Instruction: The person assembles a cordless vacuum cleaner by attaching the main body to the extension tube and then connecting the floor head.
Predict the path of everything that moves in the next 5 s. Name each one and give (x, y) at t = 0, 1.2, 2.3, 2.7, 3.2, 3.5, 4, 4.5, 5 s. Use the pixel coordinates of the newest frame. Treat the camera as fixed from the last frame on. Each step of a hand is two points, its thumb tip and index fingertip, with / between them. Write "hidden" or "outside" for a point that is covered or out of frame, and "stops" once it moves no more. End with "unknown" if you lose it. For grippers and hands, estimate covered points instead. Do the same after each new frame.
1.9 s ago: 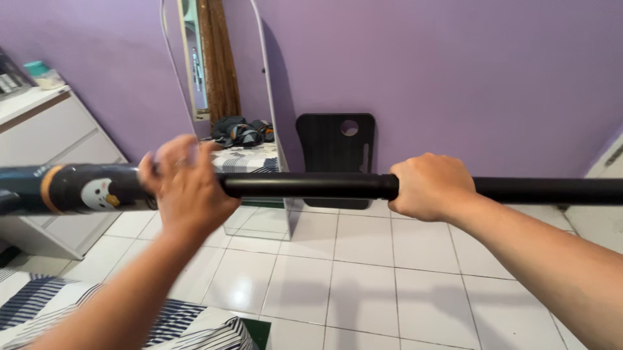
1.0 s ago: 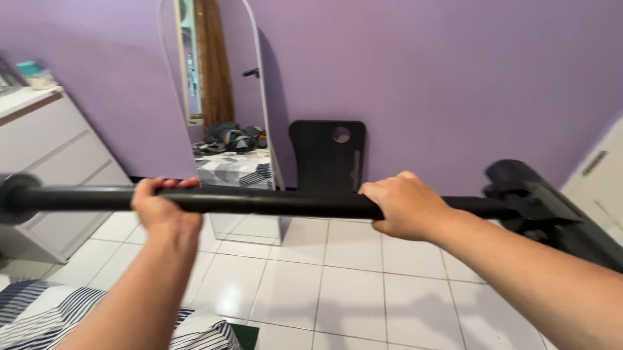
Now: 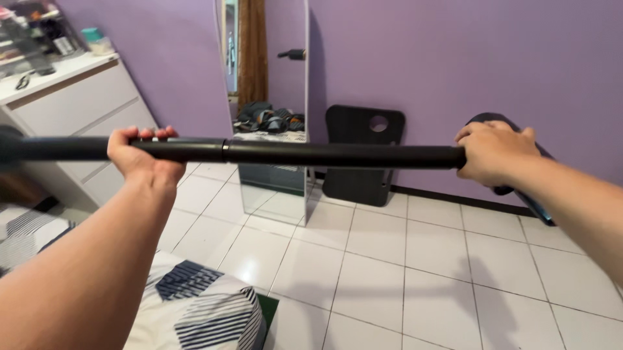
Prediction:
black cordless stick vacuum cleaner: (161, 150) (165, 148) (157, 147) (138, 161) (164, 168) (171, 164) (190, 176) (248, 157) (263, 179)
left hand: (136, 129)/(137, 139) (154, 128)/(151, 134) (122, 130)/(127, 134) (117, 144)/(118, 150) (125, 155)/(130, 159) (131, 146)/(140, 153) (159, 143)/(170, 156) (210, 125)/(222, 141) (184, 140)/(185, 147)
right hand: (463, 177)/(459, 158) (434, 235)/(438, 221) (454, 163)/(453, 161) (431, 179)/(431, 167) (421, 194)/(420, 190) (424, 189)/(428, 190) (431, 208)/(433, 189) (358, 201)/(358, 187) (393, 222)/(387, 198)

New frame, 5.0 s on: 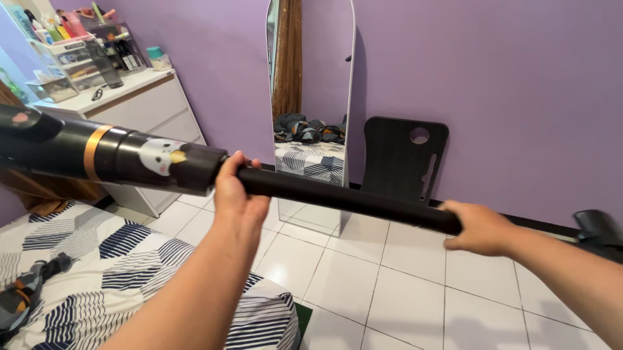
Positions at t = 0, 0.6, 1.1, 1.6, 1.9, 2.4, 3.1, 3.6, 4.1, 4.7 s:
black cordless stick vacuum cleaner: (311, 192) (349, 190) (386, 215) (406, 229) (406, 245) (428, 253) (423, 264) (412, 265) (399, 266) (417, 272)
left hand: (240, 150)/(240, 157) (350, 168)/(342, 166) (274, 199)/(307, 210) (255, 191)/(301, 205) (251, 192)/(303, 222) (331, 178)/(359, 207) (341, 199)/(365, 225) (350, 197)/(365, 221) (342, 213)/(360, 226) (387, 252)/(404, 261)
right hand: (446, 245)/(438, 219) (372, 229)/(358, 171) (410, 257)/(396, 220) (461, 252)/(428, 231) (464, 265)/(430, 247) (435, 280)/(441, 270) (429, 289)/(435, 282) (417, 288)/(422, 280) (417, 281)/(406, 276) (440, 296)/(429, 293)

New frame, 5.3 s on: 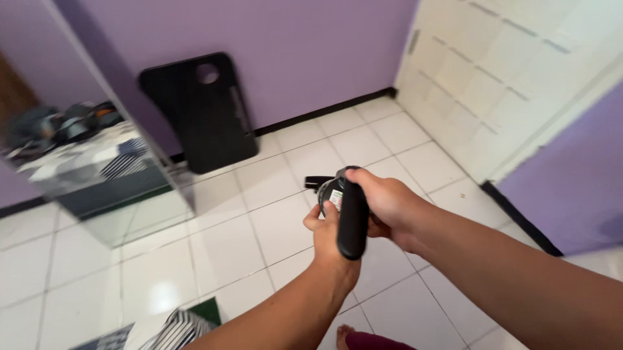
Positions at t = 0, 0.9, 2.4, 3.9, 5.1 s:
black cordless stick vacuum cleaner: (336, 192) (343, 195) (323, 199) (264, 196) (245, 210)
left hand: (325, 202)/(322, 207) (324, 199)/(357, 202) (289, 193)/(307, 215) (260, 188)/(275, 199) (205, 191)/(207, 197)
right hand: (356, 171)/(351, 201) (375, 173)/(358, 196) (400, 197)/(410, 194) (331, 241)/(303, 178) (321, 243)/(279, 180)

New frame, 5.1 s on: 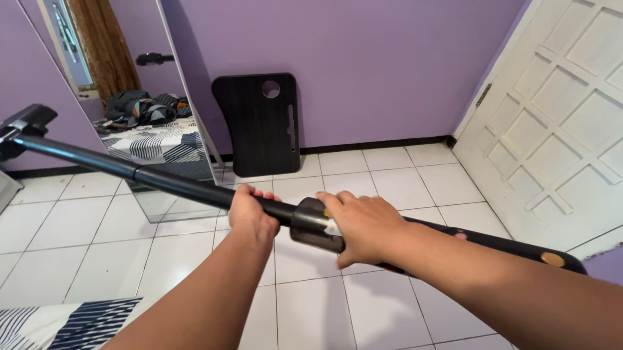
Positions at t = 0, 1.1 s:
black cordless stick vacuum cleaner: (282, 214) (178, 210)
left hand: (253, 188)/(253, 194) (131, 188)/(140, 191)
right hand: (344, 265)/(320, 195) (392, 208)/(410, 220)

